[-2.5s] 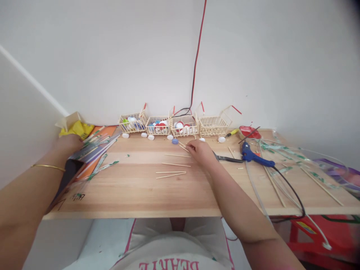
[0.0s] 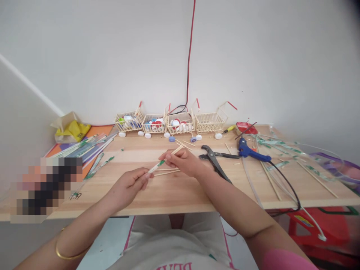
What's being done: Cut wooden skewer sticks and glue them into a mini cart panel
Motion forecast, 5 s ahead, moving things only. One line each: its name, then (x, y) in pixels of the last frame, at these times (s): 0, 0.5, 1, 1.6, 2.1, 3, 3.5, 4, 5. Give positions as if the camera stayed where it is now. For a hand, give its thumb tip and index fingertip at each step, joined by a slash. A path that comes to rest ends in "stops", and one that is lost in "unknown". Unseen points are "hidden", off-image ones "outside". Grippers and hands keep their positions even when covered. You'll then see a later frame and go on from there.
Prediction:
pair of long wooden chopsticks: (167, 158) (182, 138) (179, 142) (180, 143) (175, 144) (173, 139) (173, 145) (173, 149) (146, 140)
clear and green plastic chopstick wrapper: (156, 167) (134, 202) (99, 257) hidden hidden hidden hidden hidden hidden
right hand: (168, 156)/(160, 160) (205, 123)/(193, 129) (201, 124)/(191, 133) (184, 134)/(180, 139) (176, 142)/(174, 141) (182, 137)/(181, 134) (175, 142)/(174, 140) (181, 137)/(180, 134) (166, 156)/(167, 151)

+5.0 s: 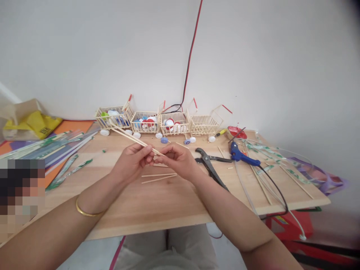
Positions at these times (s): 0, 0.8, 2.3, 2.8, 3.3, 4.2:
pair of long wooden chopsticks: (137, 140) (142, 141) (147, 142) (163, 144) (182, 135) (169, 148)
short wooden stick: (158, 179) (158, 179) (158, 179) (158, 179) (166, 176) (133, 158)
left hand: (152, 147)/(152, 149) (156, 153)/(154, 157) (152, 159)/(142, 167) (162, 165)/(160, 168) (155, 178)/(152, 178) (123, 164)/(123, 166)
right hand: (161, 160)/(162, 154) (162, 167)/(160, 162) (168, 151)/(164, 150) (159, 161)/(157, 159) (173, 146)/(171, 147) (166, 158)/(164, 159)

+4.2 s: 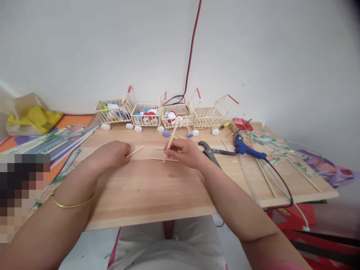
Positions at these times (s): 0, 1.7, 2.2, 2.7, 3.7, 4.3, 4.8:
pair of long wooden chopsticks: (170, 141) (176, 147) (178, 145) (168, 144) (179, 134) (173, 139) (168, 140)
short wooden stick: (135, 151) (130, 140) (130, 140) (136, 137) (162, 153) (160, 155) (159, 155)
short wooden stick: hidden (142, 141) (142, 141) (142, 141) (160, 151) (159, 152) (158, 153)
short wooden stick: (166, 160) (165, 154) (164, 154) (161, 151) (161, 151) (161, 151) (157, 151)
left hand: (125, 157)/(125, 160) (153, 152)/(154, 156) (151, 153)/(151, 156) (135, 137)/(133, 140) (153, 144)/(155, 145) (144, 149)/(148, 149) (147, 158)/(150, 151)
right hand: (167, 152)/(166, 152) (182, 153)/(182, 155) (181, 150)/(185, 155) (162, 162)/(163, 166) (179, 143)/(183, 149) (180, 154)/(178, 153) (177, 153)/(173, 151)

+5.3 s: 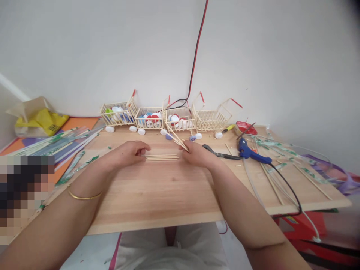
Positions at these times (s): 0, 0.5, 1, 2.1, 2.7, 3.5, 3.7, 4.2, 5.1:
pair of long wooden chopsticks: (178, 141) (173, 141) (175, 144) (174, 144) (173, 143) (173, 142) (172, 141) (174, 141) (157, 153)
left hand: (145, 158)/(150, 152) (143, 158)/(147, 157) (148, 161)/(151, 155) (151, 159)/(152, 156) (147, 156)/(147, 156) (144, 156)/(146, 156) (144, 155)/(146, 156) (149, 151)/(147, 153) (161, 158)/(162, 162)
right hand: (184, 153)/(181, 151) (181, 152)/(177, 151) (183, 160)/(178, 155) (182, 157)/(178, 156) (184, 156)/(180, 157) (182, 155)/(180, 157) (182, 155)/(180, 157) (183, 153)/(181, 155) (163, 173)/(161, 172)

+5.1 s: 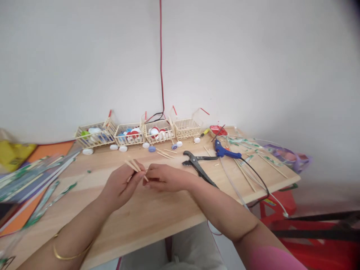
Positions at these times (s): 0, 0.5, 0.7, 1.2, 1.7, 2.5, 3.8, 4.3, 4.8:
pair of long wooden chopsticks: (138, 170) (144, 167) (142, 176) (134, 161) (131, 157) (151, 150) (148, 147) (147, 148) (122, 153)
left hand: (141, 174)/(143, 178) (145, 176)/(146, 178) (140, 168)/(141, 166) (120, 154)/(113, 151) (117, 152)/(111, 153) (131, 161)/(127, 164) (127, 157)/(130, 153) (123, 155)/(125, 162) (129, 158)/(128, 159)
right hand: (146, 188)/(145, 188) (144, 186)/(142, 190) (147, 193)/(148, 198) (156, 160)/(150, 175) (158, 159)/(152, 157) (174, 137)/(174, 140) (173, 138)/(174, 141) (172, 138)/(172, 142) (149, 167)/(151, 165)

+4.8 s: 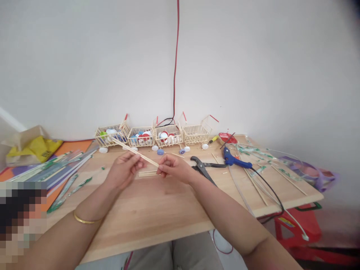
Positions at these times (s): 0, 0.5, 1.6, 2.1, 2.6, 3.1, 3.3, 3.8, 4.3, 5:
pair of long wooden chopsticks: (135, 152) (131, 151) (164, 160) (164, 161) (174, 148) (162, 155) (158, 162) (130, 147) (140, 147) (162, 149)
left hand: (141, 157)/(140, 158) (150, 165)/(152, 167) (156, 175)/(159, 175) (144, 159)/(146, 158) (153, 175)/(157, 175) (159, 173)/(161, 172) (160, 178)/(161, 179) (145, 159)/(143, 159) (151, 162)/(150, 163) (156, 169)/(156, 170)
right hand: (159, 167)/(161, 166) (153, 174)/(156, 173) (160, 170)/(160, 172) (159, 170)/(159, 175) (169, 153)/(169, 157) (159, 164)/(161, 168) (156, 171)/(158, 174) (163, 160)/(162, 162) (155, 172)/(156, 174) (159, 165)/(158, 168)

